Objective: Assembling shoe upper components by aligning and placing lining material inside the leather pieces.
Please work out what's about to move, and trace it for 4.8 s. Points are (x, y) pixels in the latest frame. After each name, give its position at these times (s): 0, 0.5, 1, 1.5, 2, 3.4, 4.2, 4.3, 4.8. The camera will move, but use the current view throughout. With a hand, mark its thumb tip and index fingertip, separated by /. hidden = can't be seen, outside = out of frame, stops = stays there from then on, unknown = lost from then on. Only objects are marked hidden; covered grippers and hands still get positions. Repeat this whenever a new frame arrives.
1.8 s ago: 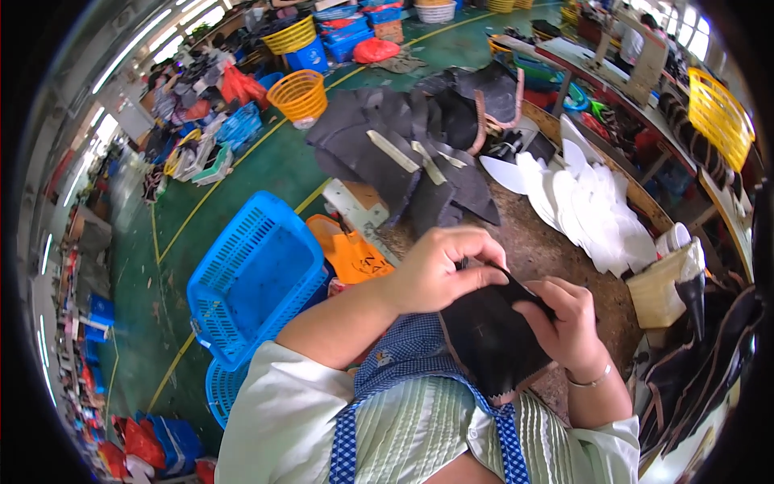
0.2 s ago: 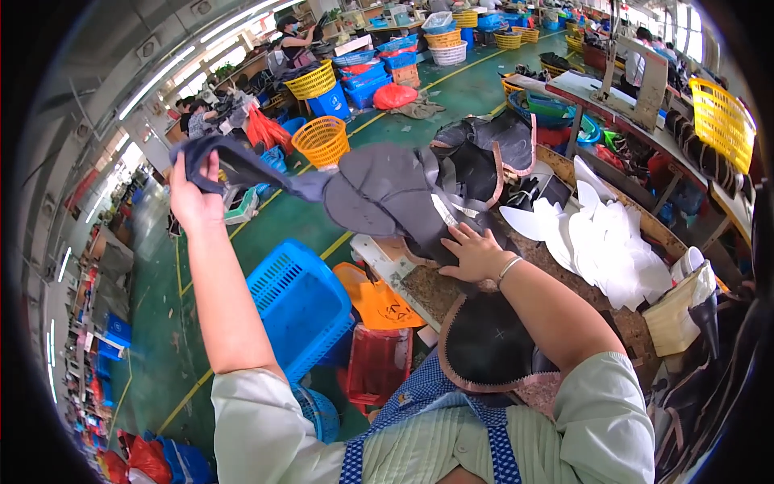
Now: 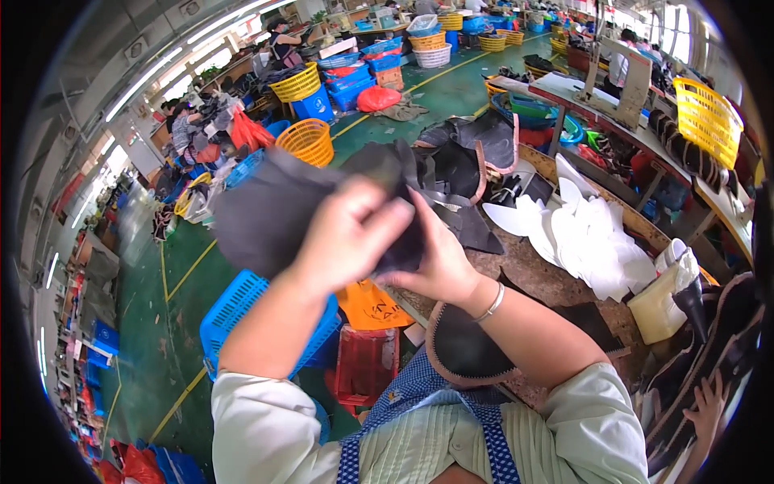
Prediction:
black leather shoe upper: (496, 333) (496, 333) (513, 336) (485, 362) (465, 389) (466, 376) (468, 354) (480, 341) (499, 339)
dark grey fleece lining: (308, 212) (479, 226) (473, 225) (551, 295) (508, 339) (482, 329) (512, 285) (513, 265) (537, 209)
left hand: (390, 207)/(385, 200) (447, 214)/(436, 219) (451, 203)/(439, 207) (519, 280)/(517, 279) (486, 354)/(494, 358) (451, 357)/(461, 330) (485, 300)/(495, 258) (495, 286)/(501, 234) (516, 280)/(508, 183)
right hand: (393, 270)/(413, 196) (578, 282)/(587, 265) (576, 322)/(587, 309) (536, 336)/(546, 325) (545, 359)/(552, 350) (553, 343)/(549, 332) (523, 304)/(525, 289) (525, 290)/(529, 280) (552, 269)/(569, 261)

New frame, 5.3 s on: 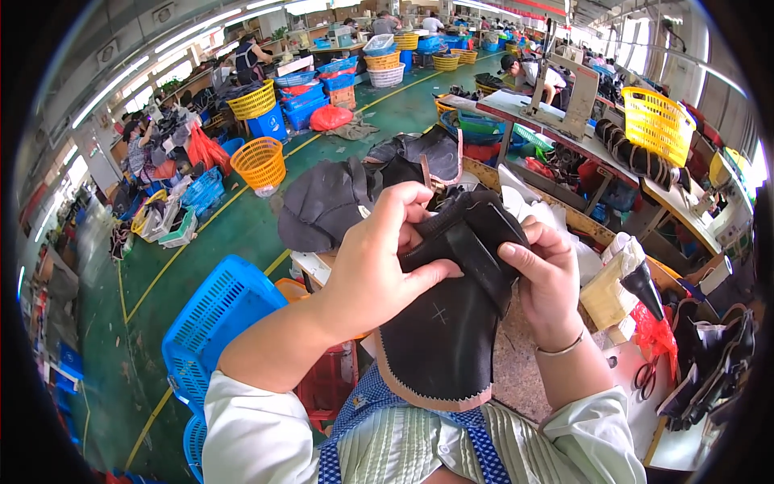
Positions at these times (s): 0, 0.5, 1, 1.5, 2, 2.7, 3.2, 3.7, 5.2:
black leather shoe upper: (450, 309) (462, 314) (428, 339) (462, 339) (462, 351) (470, 352) (455, 374) (465, 344) (716, 310)
dark grey fleece lining: (472, 200) (479, 212) (457, 237) (452, 348) (442, 345) (443, 350) (437, 357) (440, 327) (735, 303)
left hand: (457, 273)/(430, 200) (458, 273)/(438, 228) (430, 267)/(409, 268) (409, 362)/(413, 355) (405, 345)/(409, 315) (427, 330)/(419, 315) (412, 347)/(419, 326) (418, 321)/(425, 309) (387, 289)/(387, 291)
right hand: (498, 251)/(515, 246) (500, 230)/(504, 232) (493, 345)/(488, 319) (494, 396)/(496, 366) (474, 364)/(484, 338) (472, 368)/(481, 367) (427, 342)/(448, 296) (431, 384)/(454, 311) (738, 290)/(748, 290)

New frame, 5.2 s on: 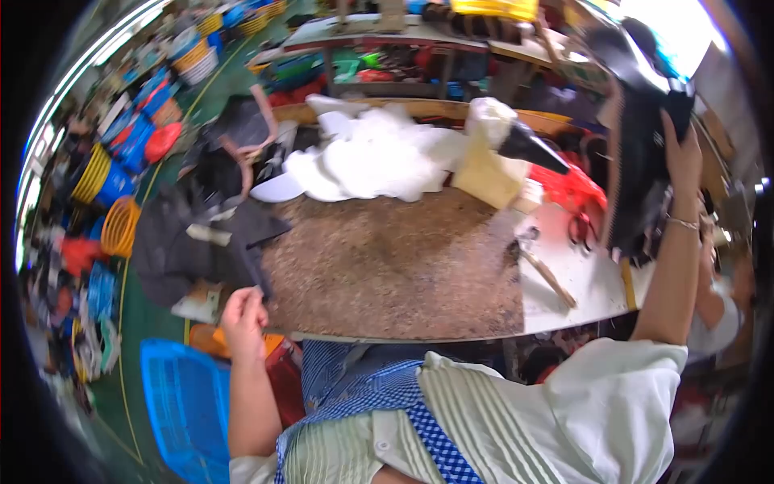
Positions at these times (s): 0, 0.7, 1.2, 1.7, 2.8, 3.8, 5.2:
black leather shoe upper: (641, 145) (608, 196) hidden hidden hidden hidden hidden
stack of dark grey fleece linings: (200, 240) (190, 240) (165, 216) (107, 253) (207, 244) stops
black leather shoe upper: hidden hidden (203, 211) (230, 249) (347, 293) (356, 276) (356, 276)
white half-moon toe stiffener: hidden hidden hidden hidden (315, 161) (414, 299) (439, 266)
left hand: (256, 292)/(258, 293) (252, 281)/(226, 231) (176, 226)/(178, 217) (104, 276)/(102, 276) (369, 332)/(386, 305) (395, 314)/(387, 300) (336, 305)/(327, 294)
right hand: (662, 119)/(674, 118) (623, 164)/(629, 168) (337, 181)/(333, 174) (265, 245)/(267, 246) (321, 176)/(320, 170) (432, 274)/(436, 265) (394, 169)/(411, 145)

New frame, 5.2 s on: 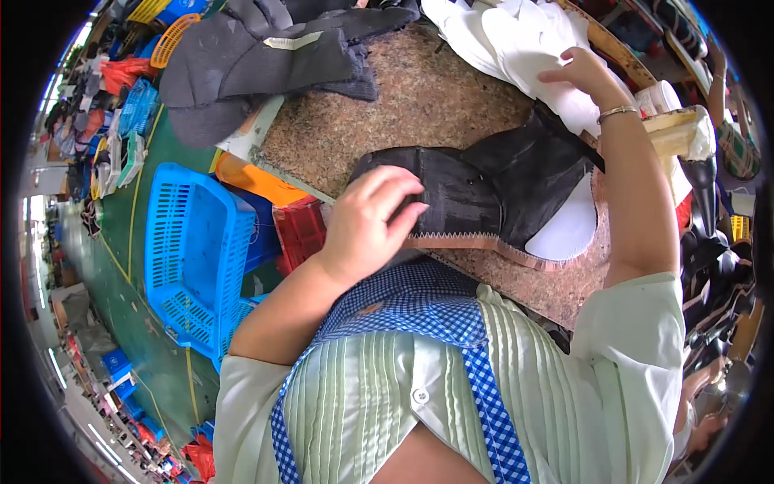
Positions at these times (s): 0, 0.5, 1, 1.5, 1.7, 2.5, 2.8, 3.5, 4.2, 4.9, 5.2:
black leather shoe upper: (484, 194) (484, 194) (484, 194) (484, 194) (484, 194) (484, 194) (484, 194) (484, 194) (478, 194) (476, 204) (538, 102)
white notched heel stiffener: hidden hidden (542, 77) (539, 23) (512, 109) (435, 186) (435, 215) (434, 212) (427, 206) (426, 226) hidden
left hand: (419, 207)/(416, 189) (449, 224)/(454, 212) (388, 258)/(393, 262) (358, 293)/(364, 285) (363, 310)/(364, 304) (412, 262)/(400, 226) (395, 213)/(374, 194) (406, 234)/(401, 196) (411, 214)/(410, 199) (408, 257)/(412, 242) (402, 251)/(298, 165)
right hand: (540, 74)/(564, 61) (536, 78)/(559, 77) (538, 73)/(548, 69) (544, 39)/(559, 33) (520, 130)/(547, 89) (469, 181)/(457, 181) (460, 217)/(459, 207) (465, 199)/(465, 196) (441, 238)/(449, 216) (444, 259)/(442, 254) (530, 212)/(540, 154)

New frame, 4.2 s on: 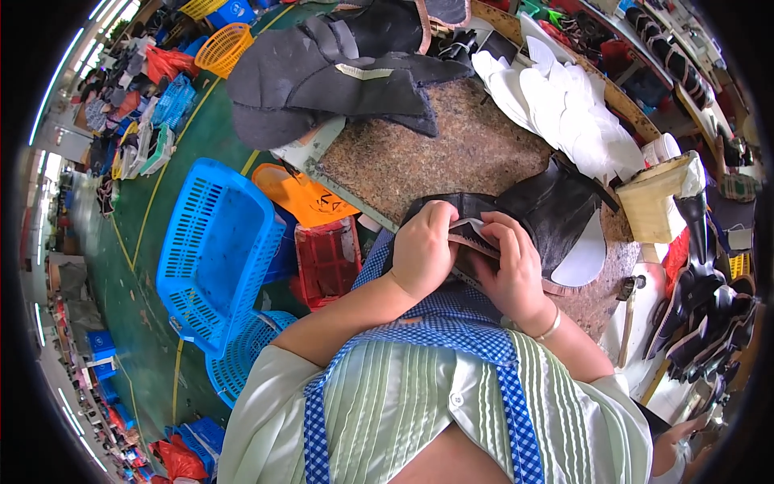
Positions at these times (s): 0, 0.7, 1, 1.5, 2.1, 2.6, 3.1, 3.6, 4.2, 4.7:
black leather shoe upper: (514, 218) (508, 230) (568, 144) (454, 280) (440, 252) (483, 245) (477, 261) (454, 210) (435, 220) (435, 220)
white notched heel stiffener: (469, 226) (465, 246) hidden hidden hidden hidden hidden hidden hidden hidden
dark grey fleece lining: (351, 90) (351, 90) (351, 90) (351, 90) (351, 90) (351, 90) (351, 90) (349, 82) (198, 70) (362, 88)
left hand: (453, 233)/(455, 219) (446, 271)/(450, 259) (480, 229)/(440, 146) (450, 269)/(473, 242) (443, 216)/(445, 195) (470, 167)/(465, 106) (449, 199)/(447, 188) (391, 112)/(373, 74) (155, 95)/(156, 94) (417, 125)/(425, 82)
right hand: (478, 256)/(489, 235) (477, 276)/(476, 270) (560, 219)/(568, 179) (549, 244)/(559, 212) (551, 217)/(561, 187) (520, 178)/(515, 164) (511, 227)/(519, 199) (511, 185)/(518, 159) (387, 146)/(391, 102) (419, 114)/(415, 77)

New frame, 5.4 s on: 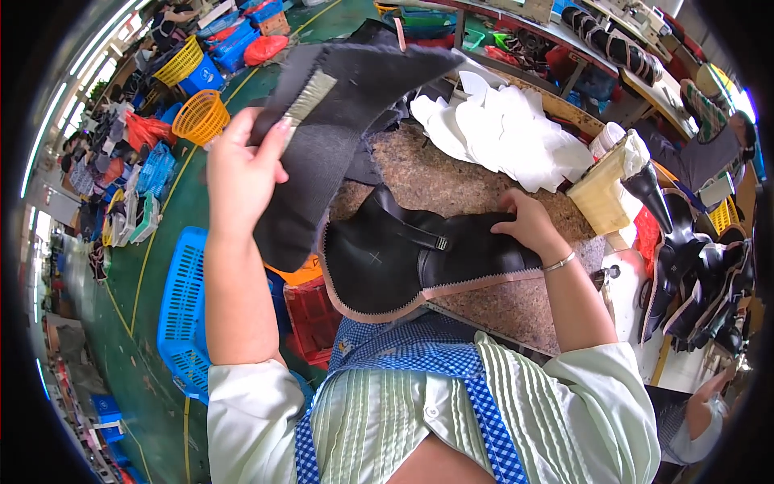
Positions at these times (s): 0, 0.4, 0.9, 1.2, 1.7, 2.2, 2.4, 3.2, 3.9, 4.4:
black leather shoe upper: (417, 254) (413, 303) (399, 334) (395, 334) (399, 338) (420, 331) (427, 328) (425, 304) (397, 325) (375, 311)
dark grey fleece lining: (327, 133) (332, 183) (327, 247) (321, 236) (321, 243) (332, 248) (332, 251) (441, 254) (404, 295) (368, 272)
left hand: (288, 124)/(282, 113) (416, 213)/(413, 205) (404, 292)/(408, 295) (392, 297)/(390, 305) (399, 316)/(387, 308) (410, 311)/(408, 302) (411, 309)/(410, 300) (379, 326)/(386, 269) (367, 336)/(360, 301) (331, 325)/(320, 288)
right hand: (495, 228)/(503, 208) (454, 263)/(454, 247) (462, 294)/(464, 284) (458, 287)/(465, 276) (462, 285)/(469, 277) (461, 293)/(475, 278) (464, 295)/(472, 272) (457, 278)/(457, 264) (434, 324)/(428, 304) (411, 307)/(406, 292)

